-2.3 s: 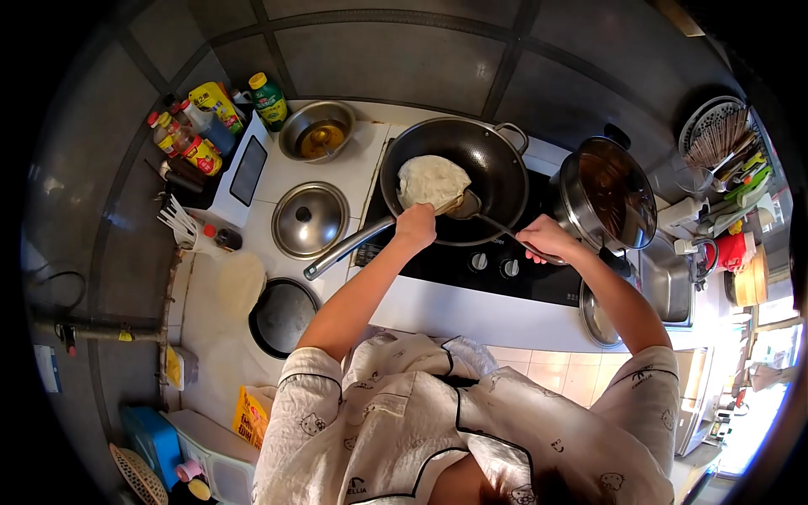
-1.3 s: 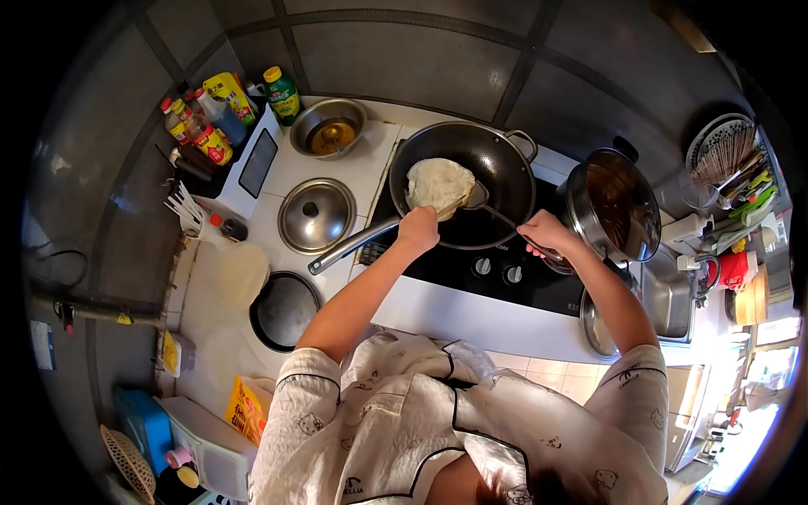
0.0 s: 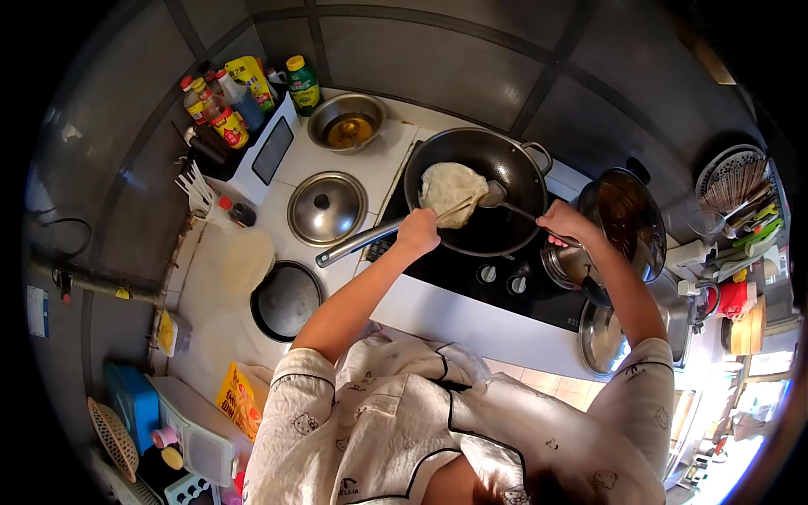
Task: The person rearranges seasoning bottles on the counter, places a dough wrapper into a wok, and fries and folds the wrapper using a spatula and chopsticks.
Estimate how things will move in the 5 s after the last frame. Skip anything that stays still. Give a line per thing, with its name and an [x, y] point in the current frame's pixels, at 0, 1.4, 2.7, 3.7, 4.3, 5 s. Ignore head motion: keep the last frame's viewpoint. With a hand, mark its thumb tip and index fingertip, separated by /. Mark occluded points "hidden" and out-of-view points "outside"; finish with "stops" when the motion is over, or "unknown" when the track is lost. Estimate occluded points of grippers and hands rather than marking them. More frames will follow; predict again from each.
metal spatula with red-brown handle: [523, 213] [536, 215] [523, 228] [520, 242] [517, 248] [509, 252]
pair of wooden chopsticks: [451, 211] [447, 205] [444, 210] [455, 221] [461, 224] [437, 205]
left hand: [430, 235]/[428, 226] [433, 228]/[430, 219] [427, 228]/[427, 222] [434, 236]/[433, 230] [443, 242]/[442, 235] [415, 225]/[415, 217]
right hand: [543, 223]/[552, 234] [558, 217]/[565, 229] [542, 232]/[555, 239] [536, 249]/[543, 263] [538, 263]/[538, 271] [525, 261]/[529, 276]

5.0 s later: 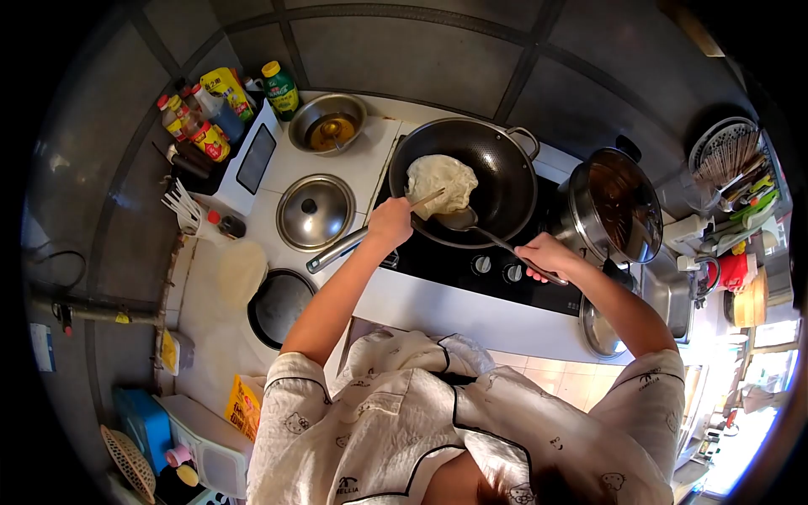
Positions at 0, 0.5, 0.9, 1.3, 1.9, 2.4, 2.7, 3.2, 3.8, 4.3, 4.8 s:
metal spatula with red-brown handle: [500, 242] [495, 241] [481, 227] [474, 213] [471, 210] [470, 212] [486, 228] [527, 190] [514, 179] [519, 178] [516, 167]
pair of wooden chopsticks: [423, 201] [415, 194] [390, 186] [386, 184] [386, 185] [385, 181] [390, 185] [431, 187] [447, 192] stops
left hand: [402, 223]/[402, 215] [389, 215]/[390, 207] [365, 215]/[367, 212] [362, 214]/[364, 210] [363, 214]/[366, 210] [365, 209]/[366, 203] [369, 213]/[371, 210] [414, 217]/[413, 211] [437, 218]/[434, 212] stops
right hand: [518, 251]/[522, 266] [512, 241]/[520, 256] [515, 229]/[512, 235] [504, 202]/[498, 217] [507, 202]/[494, 218] [510, 209]/[494, 223] [523, 228]/[513, 241] [551, 202]/[549, 197] [552, 197]/[544, 181] [548, 180]/[545, 179] [552, 163]/[542, 158]

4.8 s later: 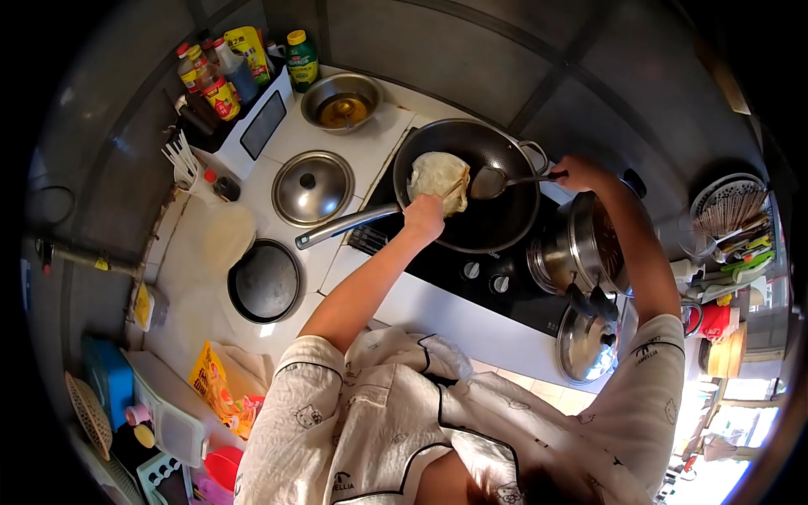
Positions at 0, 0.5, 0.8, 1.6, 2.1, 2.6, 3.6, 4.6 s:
metal spatula with red-brown handle: [524, 179] [532, 180] [519, 176] [502, 176] [503, 173] [505, 174] [507, 174] [527, 183]
pair of wooden chopsticks: [449, 191] [451, 197] [464, 199] [440, 188] [449, 188] [455, 190] [454, 189] [479, 188]
left hand: [433, 219]/[431, 211] [437, 220]/[434, 213] [441, 226]/[441, 218] [437, 210]/[435, 203] [441, 218]/[443, 214] [449, 222]/[450, 218] [448, 234]/[446, 230] [472, 232]/[471, 229]
right hand: [560, 182]/[551, 176] [570, 184]/[561, 173] [561, 183]/[550, 172] [542, 182]/[531, 171] [544, 178]/[533, 168] [548, 179]/[536, 168] [556, 187]/[545, 171] [575, 203]/[567, 188]

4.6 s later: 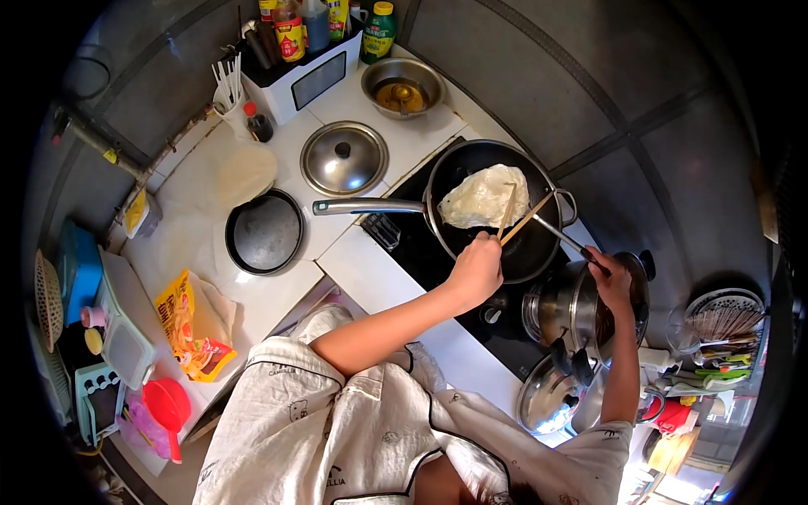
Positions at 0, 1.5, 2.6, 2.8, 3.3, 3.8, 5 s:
round dough wrapper: [485, 198] [477, 209] [479, 211] [479, 211] [479, 211] [482, 207] [528, 204]
metal spatula with red-brown handle: [555, 231] [557, 238] [527, 230] [532, 242] [546, 278] [520, 273] [553, 252]
pair of wooden chopsticks: [515, 220] [522, 234] [458, 183] [446, 189] [451, 192] [464, 194] [493, 192]
left hand: [494, 259]/[493, 255] [504, 261]/[503, 256] [430, 211]/[428, 210] [416, 215]/[416, 215] [418, 217]/[420, 218] [445, 218]/[444, 210] [479, 223]/[477, 218]
right hand: [593, 265]/[591, 249] [591, 262]/[587, 247] [565, 259]/[563, 246] [567, 264]/[564, 253] [577, 298]/[572, 293] [543, 304]/[542, 294] [569, 309]/[570, 287]

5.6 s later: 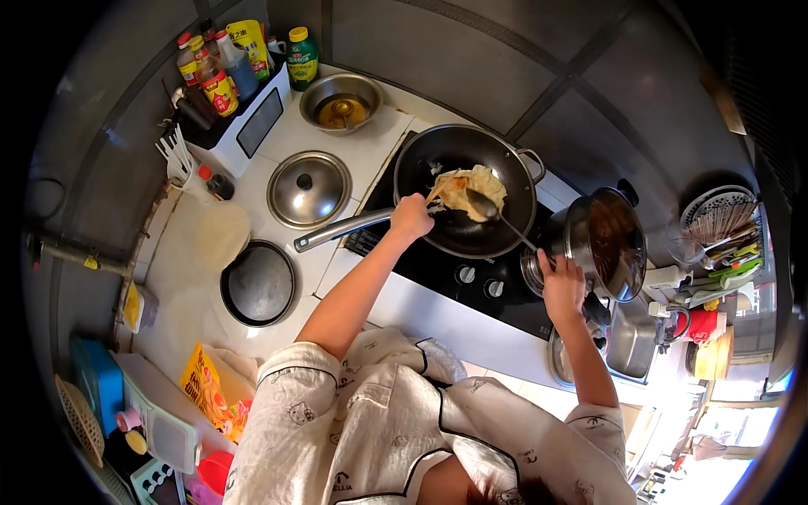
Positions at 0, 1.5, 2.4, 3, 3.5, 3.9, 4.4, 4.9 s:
metal spatula with red-brown handle: [514, 230] [492, 247] [453, 222] [442, 214] [445, 189] [439, 196] [447, 194] [474, 231]
pair of wooden chopsticks: [434, 193] [411, 161] [377, 162] [363, 165] [373, 165] [374, 170] [380, 175] [366, 182]
left hand: [425, 219]/[420, 210] [382, 184]/[384, 177] [353, 189]/[356, 182] [343, 197]/[346, 191] [349, 197]/[351, 191] [353, 201]/[355, 194] [358, 205]/[360, 199] [343, 215]/[346, 208]
right hand: [552, 272]/[544, 250] [531, 256]/[517, 249] [477, 234]/[482, 246] [463, 223]/[460, 231] [461, 200]/[454, 205] [459, 202]/[452, 209] [472, 208]/[463, 208] [518, 242]/[508, 237]

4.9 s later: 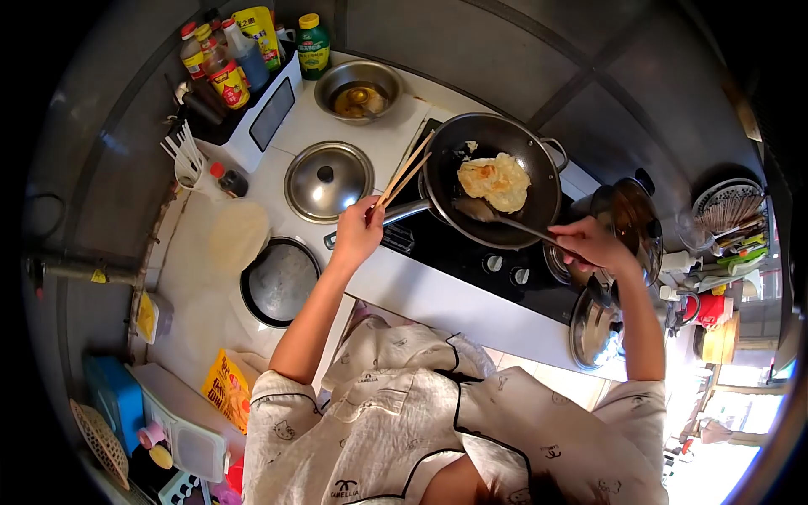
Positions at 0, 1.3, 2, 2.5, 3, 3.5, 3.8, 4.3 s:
metal spatula with red-brown handle: [516, 225] [517, 168] [500, 166] [504, 165] [501, 165] [500, 168] [502, 163] [505, 162]
pair of wooden chopsticks: [403, 175] [356, 219] [362, 223] [373, 216] [373, 218] [374, 218] [386, 213] [376, 222]
left hand: [381, 210]/[382, 202] [353, 259]/[353, 251] [358, 266]/[356, 258] [367, 256]/[367, 249] [366, 257]/[367, 250] [367, 258]/[368, 250] [377, 253]/[377, 246] [370, 261]/[369, 253]
right hand: [559, 235]/[548, 230] [555, 141]/[540, 144] [541, 133]/[527, 138] [546, 136]/[531, 141] [541, 136]/[528, 143] [541, 140]/[527, 143] [545, 144]/[534, 142] [546, 142]/[536, 142]

